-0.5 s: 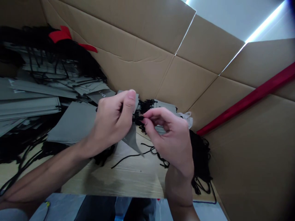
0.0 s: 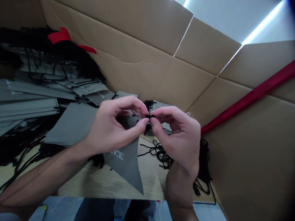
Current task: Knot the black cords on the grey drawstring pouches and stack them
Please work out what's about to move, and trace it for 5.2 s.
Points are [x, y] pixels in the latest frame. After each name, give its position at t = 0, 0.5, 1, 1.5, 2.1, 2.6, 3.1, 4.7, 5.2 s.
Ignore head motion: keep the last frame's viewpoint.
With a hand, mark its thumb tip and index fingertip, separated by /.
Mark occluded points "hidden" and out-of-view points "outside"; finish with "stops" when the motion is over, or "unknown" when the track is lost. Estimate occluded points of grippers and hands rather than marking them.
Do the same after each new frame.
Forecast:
grey INTEX drawstring pouch: hidden hidden [122, 157] [125, 153] hidden [129, 148] [132, 145] hidden [78, 123]
left hand: [149, 119]/[147, 118] [142, 120]/[142, 118] [145, 119]/[146, 113] [146, 126]/[136, 135] [139, 168]/[126, 186] [146, 126]/[132, 137] [144, 121]/[134, 131] [132, 138]/[126, 142] unknown
right hand: [153, 120]/[150, 116] [147, 116]/[142, 121] [157, 115]/[152, 116] [151, 126]/[151, 121] [154, 150]/[155, 138] [153, 132]/[155, 118] [148, 123]/[150, 106] unknown

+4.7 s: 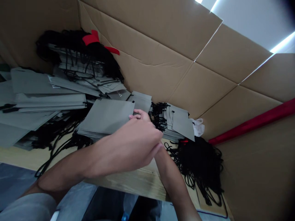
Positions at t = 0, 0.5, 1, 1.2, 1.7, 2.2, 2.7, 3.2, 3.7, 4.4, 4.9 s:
grey INTEX drawstring pouch: [140, 101] [140, 101] [140, 101] [140, 101] [140, 101] [140, 101] [140, 101] [140, 101] [149, 101] [174, 101] [182, 131]

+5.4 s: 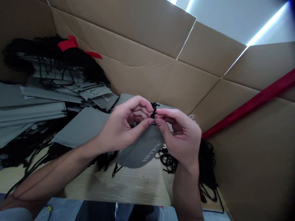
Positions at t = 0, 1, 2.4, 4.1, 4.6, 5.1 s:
grey INTEX drawstring pouch: [141, 146] [149, 152] [144, 158] [148, 165] [145, 166] [151, 157]
left hand: [158, 123]/[152, 114] [155, 126]/[158, 124] [145, 138]/[148, 140] unknown
right hand: [158, 120]/[155, 113] [160, 126]/[158, 126] [155, 138]/[152, 137] [163, 139]/[160, 146] [158, 143]/[157, 142] [161, 133]/[155, 139]

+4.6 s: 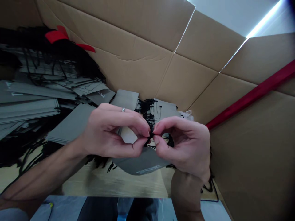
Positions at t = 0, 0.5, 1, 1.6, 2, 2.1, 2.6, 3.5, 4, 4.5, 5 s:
grey INTEX drawstring pouch: [142, 161] [148, 152] [145, 159] [146, 149] [146, 157] [142, 160] [145, 153] [146, 156] [145, 153] [149, 147] [139, 160]
left hand: [146, 134]/[146, 138] [144, 132]/[144, 139] [146, 128]/[149, 132] [142, 136]/[151, 134] [161, 158]/[162, 141] [157, 147]/[158, 139] [147, 130]/[151, 131] [149, 128]/[151, 129] [148, 127]/[152, 128] [149, 129]/[151, 130] [151, 128]/[149, 132]
right hand: [156, 138]/[155, 137] [158, 128]/[152, 134] [159, 127]/[154, 134] [158, 127]/[153, 132] [155, 134]/[150, 137] [157, 131]/[153, 137] [161, 122]/[157, 133] [164, 123]/[159, 134] [163, 122]/[158, 130] [163, 121]/[158, 130] [162, 124]/[161, 131]

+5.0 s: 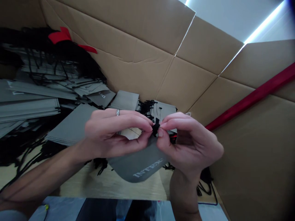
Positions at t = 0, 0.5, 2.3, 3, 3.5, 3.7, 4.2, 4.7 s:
grey INTEX drawstring pouch: [139, 161] [146, 152] [122, 172] [137, 149] [134, 155] [135, 155] [122, 164] [121, 158]
left hand: [152, 129]/[149, 134] [152, 129]/[155, 128] [144, 143]/[141, 145] [154, 131]/[154, 125] [151, 131]/[152, 125] [149, 130]/[149, 126] [151, 129]/[151, 125] [149, 130]/[145, 138]
right hand: [163, 125]/[162, 132] [163, 123]/[160, 129] [155, 148]/[160, 130] [158, 128]/[155, 129] [157, 129]/[154, 132] [156, 129]/[152, 132] [157, 128]/[155, 129] [160, 128]/[158, 129]

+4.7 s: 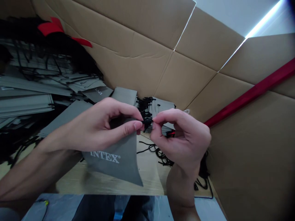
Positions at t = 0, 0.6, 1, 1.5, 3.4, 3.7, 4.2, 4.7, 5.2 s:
grey INTEX drawstring pouch: [115, 155] [120, 151] [117, 169] [114, 162] [132, 143] [130, 140] [130, 135] [136, 127] [97, 171]
left hand: [145, 126]/[142, 134] [140, 128]/[133, 140] [135, 143]/[126, 160] [137, 131]/[129, 143] [136, 106]/[127, 124] [134, 111]/[127, 125] unknown
right hand: [157, 124]/[154, 125] [144, 133]/[141, 129] [143, 147]/[144, 149] [152, 130]/[142, 124] [134, 128]/[142, 134] [133, 133]/[148, 147] [138, 129]/[143, 147] [125, 135]/[128, 155] [139, 129]/[132, 128]

